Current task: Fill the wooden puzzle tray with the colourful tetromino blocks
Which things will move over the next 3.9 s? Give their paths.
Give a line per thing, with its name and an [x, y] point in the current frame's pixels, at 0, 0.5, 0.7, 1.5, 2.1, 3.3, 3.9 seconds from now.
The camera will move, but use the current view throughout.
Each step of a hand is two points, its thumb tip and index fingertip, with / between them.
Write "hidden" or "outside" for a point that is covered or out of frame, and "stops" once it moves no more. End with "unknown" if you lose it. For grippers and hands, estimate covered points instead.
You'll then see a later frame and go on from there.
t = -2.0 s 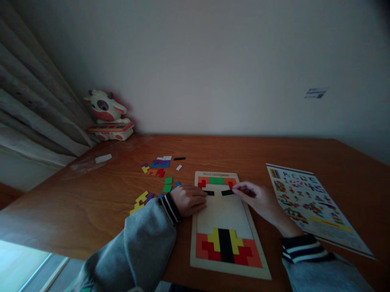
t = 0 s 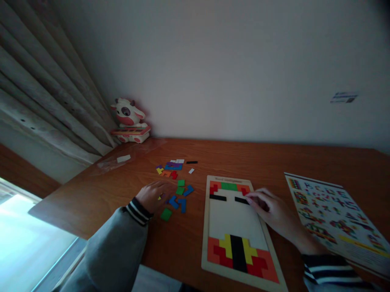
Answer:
yellow notched block: [159, 197] [161, 198] [160, 197] [235, 193] [225, 180] [222, 189] [219, 193]
left hand: [171, 192]/[174, 189] [159, 203]/[163, 197] [162, 198]/[163, 192] [238, 197]/[232, 194] [229, 188]/[225, 176] [211, 188]/[219, 185] [209, 189]/[219, 187]
right hand: [249, 200]/[246, 200] [250, 200]/[246, 200] [249, 200]/[246, 199] [243, 198]/[241, 197] [234, 183]/[231, 180] [228, 193]/[224, 191] [225, 200]/[221, 197]

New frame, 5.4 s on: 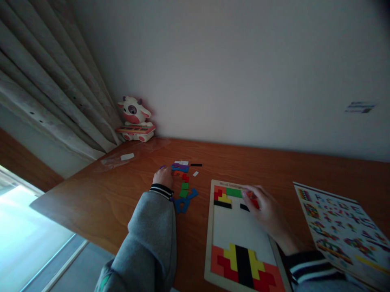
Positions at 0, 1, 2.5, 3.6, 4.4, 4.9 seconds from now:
yellow notched block: hidden [234, 200] [247, 203] stops
left hand: [170, 171]/[172, 172] [231, 198]/[229, 195] [228, 204]/[231, 205] [228, 204]/[231, 206] [228, 205]/[227, 203] [226, 204]/[226, 203]
right hand: [244, 195]/[241, 188] [242, 205]/[239, 197] [247, 206]/[245, 196] [253, 210]/[249, 204] stops

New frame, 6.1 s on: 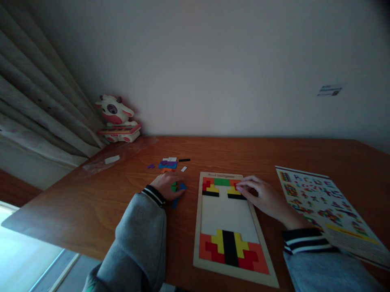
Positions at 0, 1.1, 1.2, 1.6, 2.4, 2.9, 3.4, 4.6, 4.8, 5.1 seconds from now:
blue block: [182, 187] [185, 188] [186, 187] [191, 185] [224, 188] [233, 186] [231, 183] [204, 175] [197, 177] [186, 180]
left hand: [183, 188]/[185, 180] [188, 188]/[194, 186] [188, 186]/[194, 184] [192, 186]/[198, 184] [221, 189]/[219, 187] [217, 187]/[215, 183] [219, 188]/[218, 183] [201, 178]/[204, 177] [189, 174]/[188, 175] [182, 168]/[178, 163]
right hand: [240, 189]/[236, 188] [240, 189]/[236, 188] [240, 189]/[236, 188] [239, 188]/[236, 188] [225, 195]/[221, 192] [236, 183]/[239, 187] [233, 183]/[229, 179] [227, 193]/[222, 184] [229, 191]/[224, 185] [229, 191]/[224, 186]

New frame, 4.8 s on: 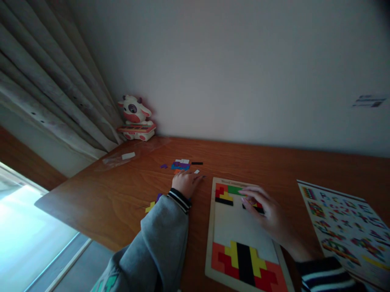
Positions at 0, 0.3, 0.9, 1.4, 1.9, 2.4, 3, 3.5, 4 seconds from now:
blue block: [214, 183] [204, 185] stops
purple block: [184, 165] [185, 166] [187, 169] [189, 172] [193, 173] [219, 189] [235, 209] [240, 210] [240, 214]
left hand: [202, 177]/[200, 178] [194, 171]/[191, 165] [189, 174]/[193, 170] [190, 174]/[194, 170] [195, 177]/[194, 170] [221, 192]/[221, 190] [227, 196]/[228, 197] [195, 182]/[195, 176] [184, 179]/[190, 178]
right hand: [245, 201]/[240, 194] [246, 201]/[240, 194] [273, 185]/[267, 180] [273, 184]/[269, 180] [273, 183]/[269, 180] [258, 192]/[254, 188] [244, 201]/[242, 202] [243, 214]/[238, 206] [243, 220]/[243, 213]

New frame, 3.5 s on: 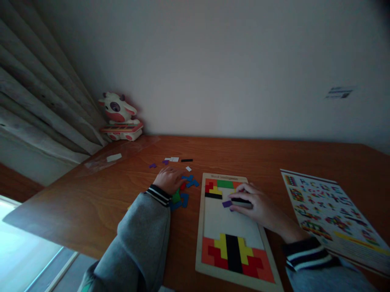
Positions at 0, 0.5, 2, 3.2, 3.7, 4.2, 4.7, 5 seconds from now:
purple block: [228, 204] [229, 207] [232, 190] [240, 184] [236, 185] [232, 186] [228, 186] [234, 187]
purple block: [175, 176] [176, 177] [177, 175] hidden hidden hidden [222, 191] [222, 191]
left hand: [185, 179]/[185, 173] [174, 178]/[180, 176] [179, 174]/[180, 174] [211, 201]/[214, 198] [212, 202]/[214, 199] [212, 199]/[216, 197] [218, 204]/[222, 193] [220, 211]/[225, 199]
right hand: [231, 207]/[227, 199] [231, 212]/[231, 205] [231, 190]/[228, 188] [239, 186]/[234, 183] [226, 196]/[218, 193] [225, 200]/[219, 190] [232, 189]/[227, 185] [235, 187]/[232, 185]

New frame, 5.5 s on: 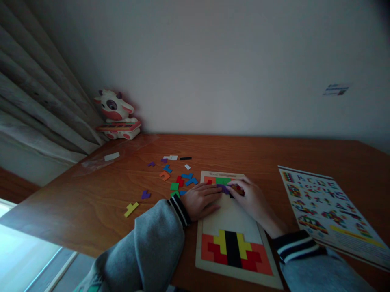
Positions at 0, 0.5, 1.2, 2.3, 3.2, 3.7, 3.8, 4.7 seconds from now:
green square block: hidden hidden hidden [165, 235] [171, 215] [175, 204] [175, 204] [188, 215]
left hand: [219, 208]/[223, 196] [219, 208]/[223, 197] [217, 204]/[222, 191] [176, 194]/[172, 179] [177, 199]/[175, 185] [171, 217]/[176, 208] [171, 215]/[176, 206] [185, 217]/[191, 210]
right hand: [229, 186]/[228, 185] [230, 186]/[228, 183] [233, 194]/[232, 186] [262, 196]/[255, 192] [258, 213]/[253, 206] [249, 189]/[246, 187] [247, 183]/[245, 181] [254, 180]/[250, 178]

